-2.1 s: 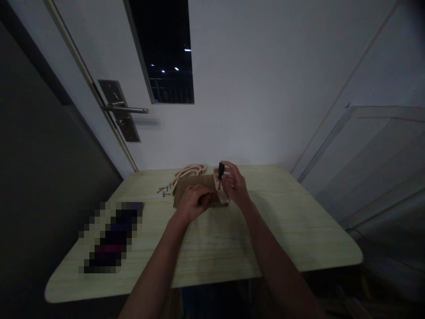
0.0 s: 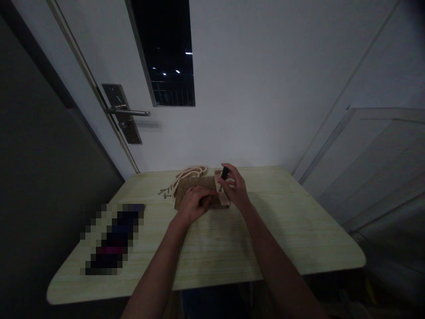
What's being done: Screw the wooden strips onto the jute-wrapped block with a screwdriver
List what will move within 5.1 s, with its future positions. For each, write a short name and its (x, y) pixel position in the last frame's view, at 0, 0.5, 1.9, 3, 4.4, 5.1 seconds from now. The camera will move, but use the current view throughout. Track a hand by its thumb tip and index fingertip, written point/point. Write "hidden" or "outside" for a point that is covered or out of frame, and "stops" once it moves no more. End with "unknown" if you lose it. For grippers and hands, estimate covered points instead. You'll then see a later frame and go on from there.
small black-handled screwdriver: (224, 175) (223, 174) (222, 173) (223, 173) (228, 171) (234, 173)
left hand: (209, 199)/(217, 196) (209, 199)/(216, 196) (209, 198)/(217, 195) (209, 198)/(217, 196) (212, 197)/(216, 191) (197, 187)/(197, 183)
right hand: (220, 179)/(221, 165) (224, 176)/(222, 164) (222, 178)/(223, 163) (222, 178)/(224, 163) (226, 175)/(231, 160) (233, 174)/(238, 160)

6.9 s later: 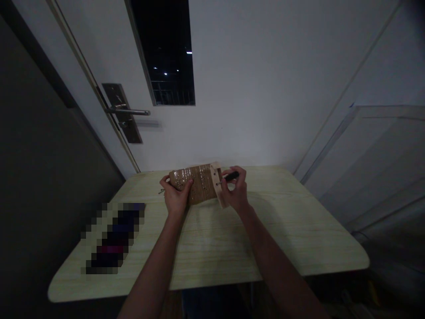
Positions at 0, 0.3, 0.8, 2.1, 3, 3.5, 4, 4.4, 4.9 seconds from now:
right hand: (223, 180)/(229, 170) (228, 181)/(222, 170) (227, 181)/(219, 171) (223, 180)/(219, 173) (224, 181)/(218, 172) (225, 182)/(219, 173) (227, 181)/(219, 171) stops

